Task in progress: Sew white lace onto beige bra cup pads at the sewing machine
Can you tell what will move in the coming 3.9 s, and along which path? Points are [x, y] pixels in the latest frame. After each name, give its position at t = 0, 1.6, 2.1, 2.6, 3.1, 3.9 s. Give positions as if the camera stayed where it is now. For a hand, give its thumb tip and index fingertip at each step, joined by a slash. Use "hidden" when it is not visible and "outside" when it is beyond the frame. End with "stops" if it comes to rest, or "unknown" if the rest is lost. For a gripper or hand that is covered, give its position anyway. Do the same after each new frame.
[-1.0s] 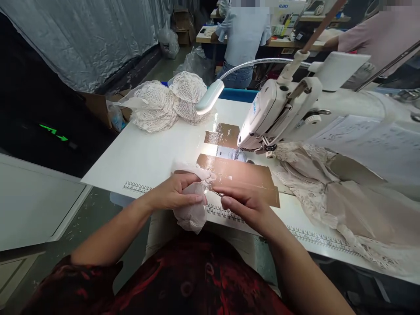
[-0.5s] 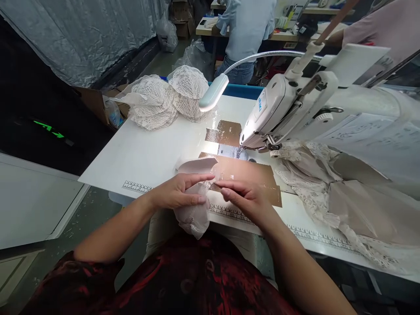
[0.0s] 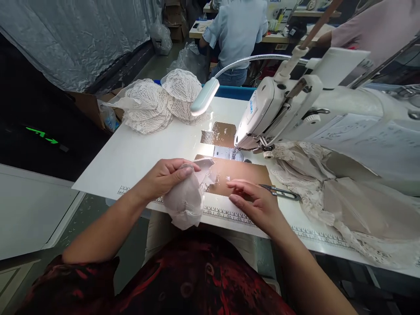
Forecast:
beige bra cup covered in white lace: [182, 198] [155, 189] [209, 215] [227, 211] [219, 197] [219, 225]
small pointed beige panel with lace trim: [204, 171] [182, 165] [177, 164] [153, 158] stops
left hand: [194, 170]/[200, 172] [166, 150]/[175, 152] [182, 172]/[185, 163] [201, 207]/[205, 175] [212, 203]/[215, 191] [212, 219]/[217, 198]
right hand: [231, 195]/[226, 184] [213, 172]/[204, 168] [216, 210]/[212, 209] [237, 212]/[232, 211] [225, 202]/[225, 204] [216, 225]/[228, 214]

